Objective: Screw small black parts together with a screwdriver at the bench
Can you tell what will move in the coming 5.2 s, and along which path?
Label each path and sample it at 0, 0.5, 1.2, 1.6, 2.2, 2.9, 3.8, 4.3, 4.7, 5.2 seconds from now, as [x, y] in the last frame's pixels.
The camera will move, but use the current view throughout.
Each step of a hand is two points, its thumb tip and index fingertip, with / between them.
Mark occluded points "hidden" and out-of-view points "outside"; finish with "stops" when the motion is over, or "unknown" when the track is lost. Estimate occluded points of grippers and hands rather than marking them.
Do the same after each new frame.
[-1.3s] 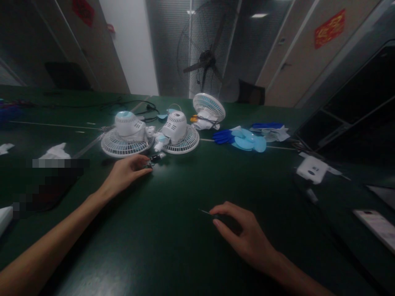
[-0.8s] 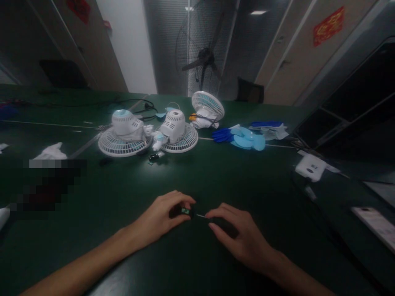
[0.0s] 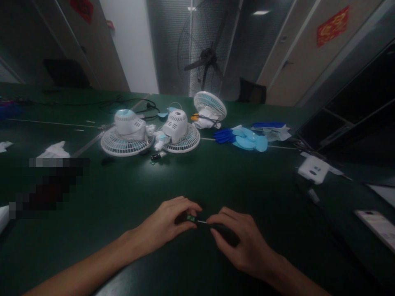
small black-handled screwdriver: [219, 228] [216, 226] [222, 216] [222, 216] [222, 216] [221, 216] [222, 228] [221, 229] [216, 230] [229, 213]
small black part with green circuit board: [187, 218] [187, 218] [143, 164] [122, 161] [124, 160] [124, 164] [187, 217] [185, 219] [186, 221] [185, 217]
left hand: [195, 227]/[201, 213] [196, 229]/[201, 216] [144, 170]/[142, 167] [126, 161]/[125, 159] [125, 161]/[126, 157] [133, 165]/[133, 160] [192, 223]/[198, 220] [194, 225]/[200, 221] [192, 229]/[200, 216] [187, 221]/[196, 217]
right hand: [216, 232]/[207, 226] [213, 233]/[204, 225] [219, 221]/[213, 215] [220, 221]/[213, 216] [219, 221]/[213, 216] [219, 221]/[213, 215] [216, 230]/[212, 229] [214, 230]/[209, 228] [211, 235]/[205, 231] [223, 215]/[218, 211]

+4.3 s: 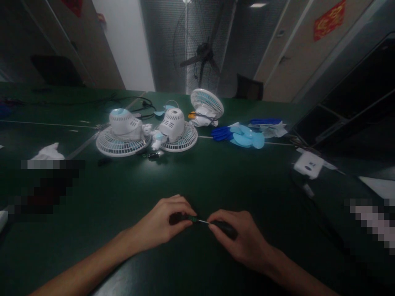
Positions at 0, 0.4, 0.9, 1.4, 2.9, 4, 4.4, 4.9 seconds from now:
small black-handled screwdriver: [220, 226] [215, 228] [228, 210] [218, 220] [224, 213] [223, 214] [217, 219] [216, 225]
small black part with green circuit board: [185, 217] [186, 219] [185, 215] [167, 189] [150, 169] [151, 171] [175, 193] [185, 215]
left hand: [193, 223]/[199, 219] [191, 227]/[199, 214] [186, 219]/[195, 215] [170, 193]/[177, 183] [146, 173]/[149, 167] [149, 178]/[153, 173] [170, 200]/[179, 198] [187, 222]/[193, 215]
right hand: [213, 228]/[208, 226] [210, 232]/[204, 228] [221, 212]/[217, 208] [212, 221]/[206, 219] [215, 214]/[212, 215] [216, 216]/[213, 217] [212, 221]/[208, 217] [211, 226]/[208, 225]

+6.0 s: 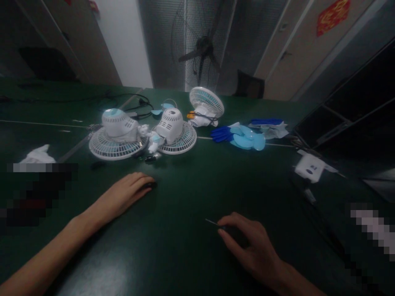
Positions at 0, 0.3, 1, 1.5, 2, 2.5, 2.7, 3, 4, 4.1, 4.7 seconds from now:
small black-handled screwdriver: [228, 229] [237, 226] [236, 222] [236, 219] [236, 220] [235, 220] [235, 221] [230, 232] [229, 226] stops
small black part with green circuit board: [149, 185] [138, 174] [139, 174] [139, 174] [139, 173] [139, 173] [138, 173] [186, 214] [196, 223] [192, 219] [130, 167]
left hand: [148, 192]/[154, 183] [137, 182]/[139, 166] [129, 185]/[128, 182] [132, 172]/[131, 166] [138, 176]/[138, 169] [142, 176]/[143, 170] [142, 176]/[142, 169] [191, 217]/[193, 212] [200, 228]/[207, 223] [190, 220]/[201, 216] [128, 172]/[132, 163]
right hand: [224, 233]/[219, 230] [231, 230]/[227, 224] [232, 225]/[229, 222] [232, 223]/[228, 220] [231, 223]/[227, 221] [231, 223]/[227, 221] [231, 224]/[227, 222] [226, 234]/[221, 231] [224, 229]/[220, 225] stops

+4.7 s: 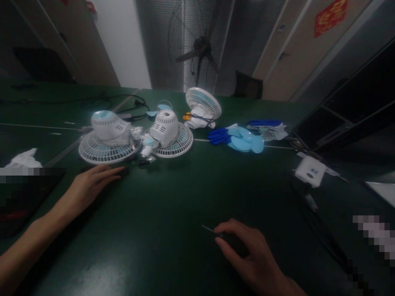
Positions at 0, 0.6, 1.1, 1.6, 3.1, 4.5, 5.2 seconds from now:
small black part with green circuit board: [121, 172] [118, 172] [118, 172] [117, 175] [150, 185] [124, 166] [177, 215]
left hand: [118, 178]/[123, 168] [117, 172]/[116, 167] [117, 173]/[115, 170] [120, 172]/[117, 175] [149, 191]/[153, 186] [122, 167]/[119, 166] [173, 220]/[179, 217]

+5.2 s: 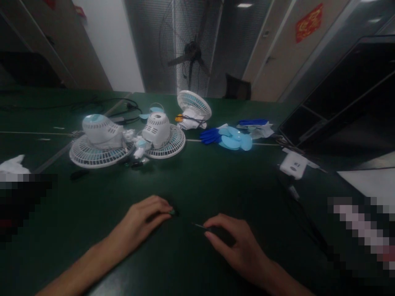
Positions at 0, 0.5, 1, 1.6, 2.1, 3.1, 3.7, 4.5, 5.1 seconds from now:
small black-handled screwdriver: [214, 231] [211, 239] [210, 241] [209, 242] [215, 235] [214, 236] [213, 239] [214, 238] [216, 237]
small black part with green circuit board: [170, 212] [177, 231] [177, 233] [179, 238] [155, 191] [140, 180] [177, 227] [181, 221] [120, 170]
left hand: [166, 216]/[172, 213] [183, 237]/[186, 234] [182, 239]/[187, 235] [187, 246]/[191, 242] [150, 198]/[159, 188] [124, 192]/[142, 179] [182, 232]/[187, 228] [175, 227]/[187, 217] [119, 176]/[122, 168]
right hand: [210, 236]/[205, 232] [207, 242]/[201, 240] [205, 243]/[200, 242] [203, 246]/[198, 242] [210, 239]/[206, 236] [210, 239]/[205, 237] [209, 241]/[203, 239] [211, 241]/[204, 237] [212, 240]/[206, 236]

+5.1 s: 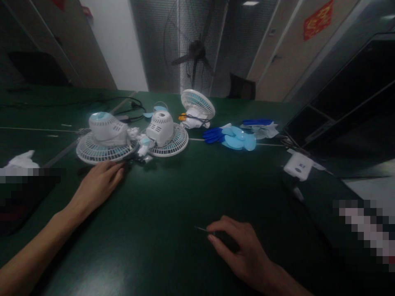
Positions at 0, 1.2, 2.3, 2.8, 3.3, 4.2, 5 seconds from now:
small black-handled screwdriver: [218, 235] [219, 238] [215, 243] [219, 234] [221, 233] [219, 232] [216, 242]
small black part with green circuit board: [124, 167] [165, 200] [183, 237] [186, 237] [117, 166] [119, 168] [182, 234]
left hand: [123, 173]/[126, 165] [163, 202]/[170, 197] [189, 243]/[193, 239] [188, 241]/[196, 236] [115, 171]/[118, 161] [119, 175]/[118, 167] [187, 241]/[194, 235]
right hand: [214, 238]/[208, 234] [214, 241]/[208, 234] [210, 244]/[204, 244] [214, 237]/[209, 232] [217, 237]/[211, 231] [214, 236]/[209, 233] [212, 243]/[206, 244]

